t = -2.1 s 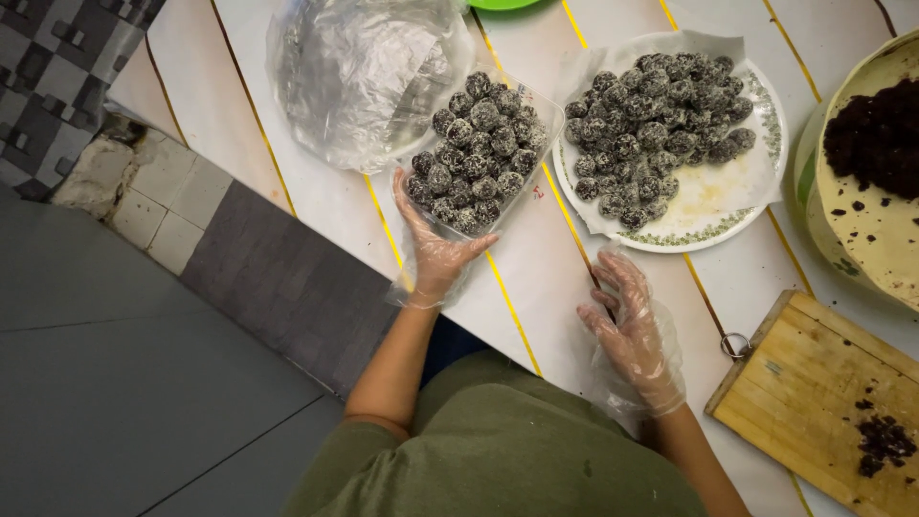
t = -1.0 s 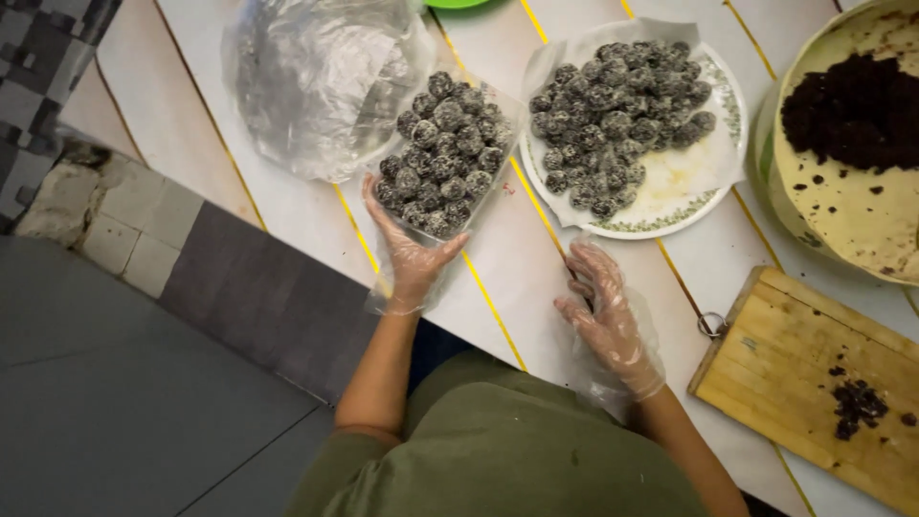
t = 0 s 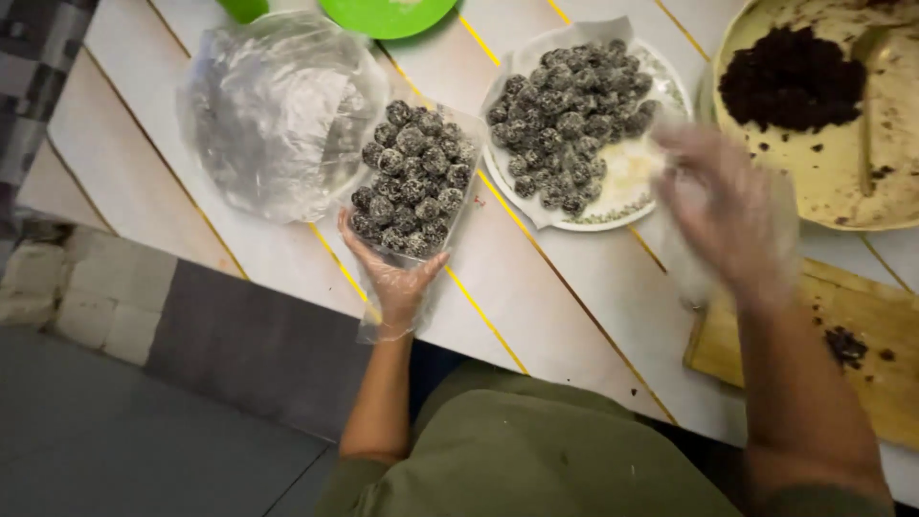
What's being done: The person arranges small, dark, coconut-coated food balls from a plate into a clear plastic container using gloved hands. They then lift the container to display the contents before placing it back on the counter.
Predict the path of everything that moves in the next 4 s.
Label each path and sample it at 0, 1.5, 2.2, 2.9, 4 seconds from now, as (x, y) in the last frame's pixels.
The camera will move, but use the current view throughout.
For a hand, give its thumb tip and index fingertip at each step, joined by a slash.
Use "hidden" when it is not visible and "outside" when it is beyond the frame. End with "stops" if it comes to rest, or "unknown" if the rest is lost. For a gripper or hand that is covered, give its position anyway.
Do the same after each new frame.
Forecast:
dark coconut-coated ball: hidden hidden (574, 67) (525, 79) hidden
right hand: (652, 170)/(650, 138) (533, 81)/(525, 72) (589, 77)/(565, 48) (509, 72)/(509, 58) (468, 87)/(454, 75)

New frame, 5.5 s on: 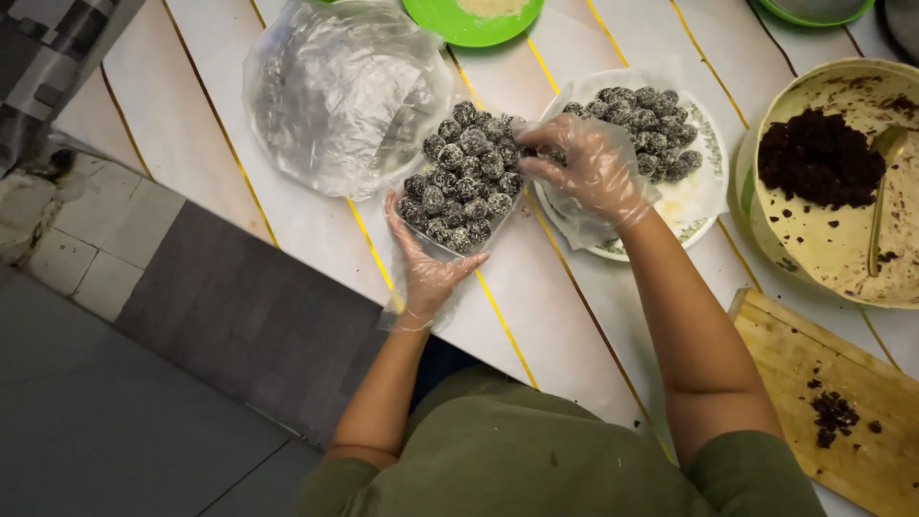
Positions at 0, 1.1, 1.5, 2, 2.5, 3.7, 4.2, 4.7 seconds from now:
clear plastic container of coconut balls: (462, 180) (453, 189) (457, 189) (471, 184) (504, 132) (630, 30) stops
white paper-lined plate of coconut balls: (630, 165) (630, 165) (630, 165) (630, 165) (638, 170) (643, 214) (633, 209) (651, 240)
dark coconut-coated ball: (528, 152) (434, 143) hidden hidden hidden hidden hidden hidden
left hand: (488, 254)/(386, 190) (486, 252)/(388, 190) (488, 256)/(385, 190) (498, 250)/(380, 199) (521, 192)/(418, 119) (574, 121)/(525, 71) (530, 105)/(527, 122) (570, 134)/(541, 156)
right hand: (520, 160)/(519, 137) (459, 119)/(439, 107) (481, 143)/(469, 138) (597, 261)/(615, 246) (590, 254)/(588, 251) (585, 300)/(580, 304) (568, 286)/(572, 289) (596, 330)/(593, 347)

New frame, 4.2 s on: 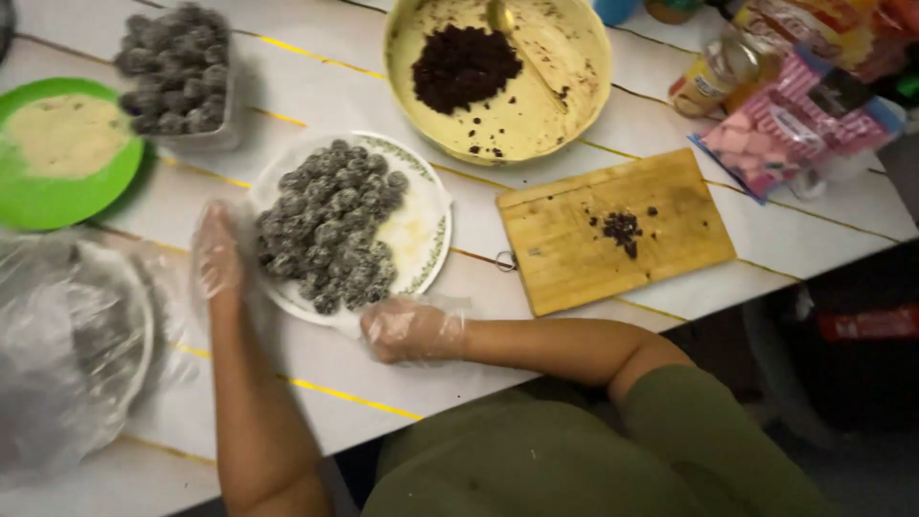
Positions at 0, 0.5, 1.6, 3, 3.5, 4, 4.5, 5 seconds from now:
white paper-lined plate of coconut balls: (350, 227) (362, 251) (332, 277) (345, 267) stops
dark coconut-coated ball: hidden hidden (369, 229) (396, 218) (405, 229) hidden hidden hidden
dark coconut-coated ball: hidden hidden hidden hidden hidden (364, 224) (394, 260) (388, 268)
left hand: (216, 207)/(235, 217) (248, 214)/(261, 240) (273, 240)/(280, 235) (267, 238)/(275, 233) stops
right hand: (385, 312)/(389, 312) (408, 342)/(418, 356) (362, 248)/(336, 222) (380, 235)/(374, 215) (402, 236)/(403, 226) (356, 232)/(348, 210) (393, 273)/(395, 255) (372, 247)/(370, 245)

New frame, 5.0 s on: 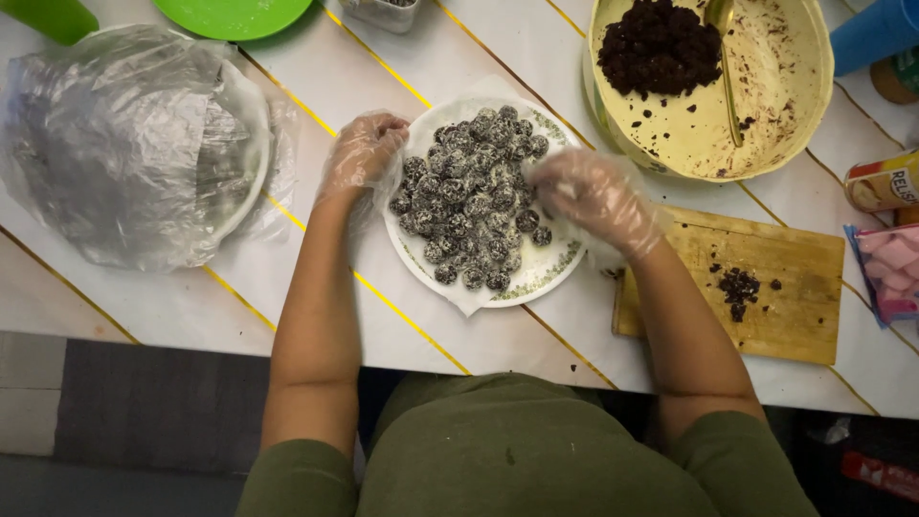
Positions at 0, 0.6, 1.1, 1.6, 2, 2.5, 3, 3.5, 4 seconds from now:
dark coconut-coated ball: hidden hidden hidden (529, 143) (544, 177) (547, 173) (549, 170) hidden hidden
dark coconut-coated ball: hidden hidden hidden hidden hidden (477, 164) (564, 133) (547, 160) hidden
right hand: (525, 193)/(522, 191) (573, 194)/(553, 170) (525, 175)/(494, 159) (510, 149)/(509, 136) (519, 186)/(526, 168) (487, 178)/(454, 158) (551, 134)/(552, 124) (547, 149)/(537, 141) (497, 160)/(478, 145)

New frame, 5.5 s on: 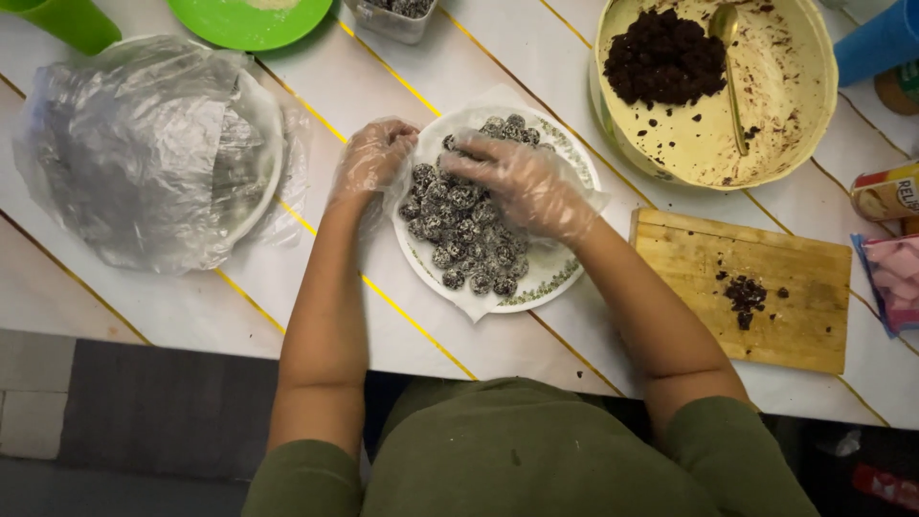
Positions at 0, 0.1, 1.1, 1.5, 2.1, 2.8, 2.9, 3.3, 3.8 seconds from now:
dark coconut-coated ball: (451, 161) (451, 160) (577, 177) (568, 166) (578, 177) (578, 177) (578, 177) (578, 177) hidden
dark coconut-coated ball: hidden hidden hidden hidden (465, 194) (569, 189) (563, 181) hidden hidden
dark coconut-coated ball: hidden hidden hidden hidden hidden hidden hidden (491, 192) (568, 182)
right hand: (494, 170)/(444, 154) (489, 173)/(446, 155) (569, 179)/(574, 173) (553, 179)/(547, 167) (470, 200)/(460, 182) (565, 191)/(567, 183) (553, 188)/(552, 177) (503, 203)/(480, 178) (549, 186)/(556, 175)

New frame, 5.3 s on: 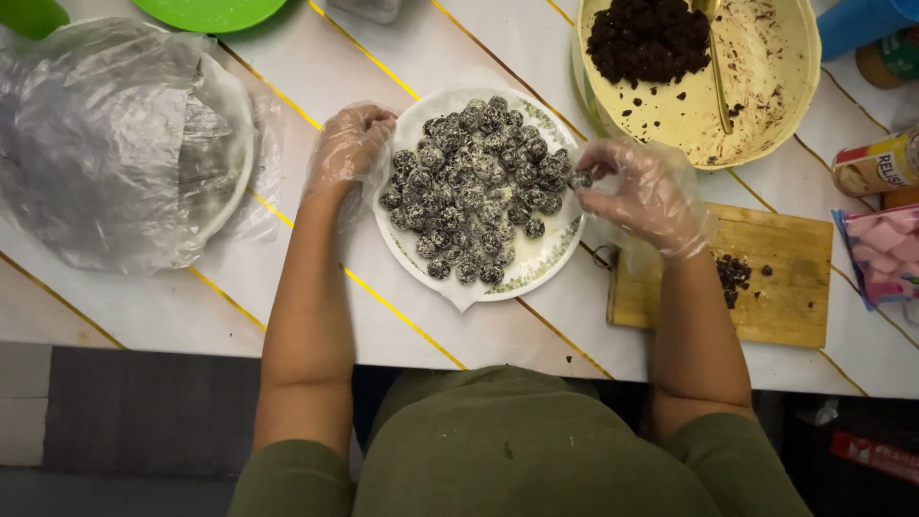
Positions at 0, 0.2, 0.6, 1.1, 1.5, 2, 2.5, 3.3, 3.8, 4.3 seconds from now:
dark coconut-coated ball: (580, 181) (580, 189) (573, 199) (561, 203) (569, 198) (569, 198) hidden hidden hidden hidden
right hand: (549, 189)/(568, 169) (560, 199)/(568, 180) (570, 212)/(570, 188) (563, 211)/(563, 188) (568, 191)/(559, 173) (479, 199)/(461, 187) (515, 193)/(504, 182) (466, 188)/(467, 182) (507, 171)/(497, 161) (492, 200)/(479, 176)

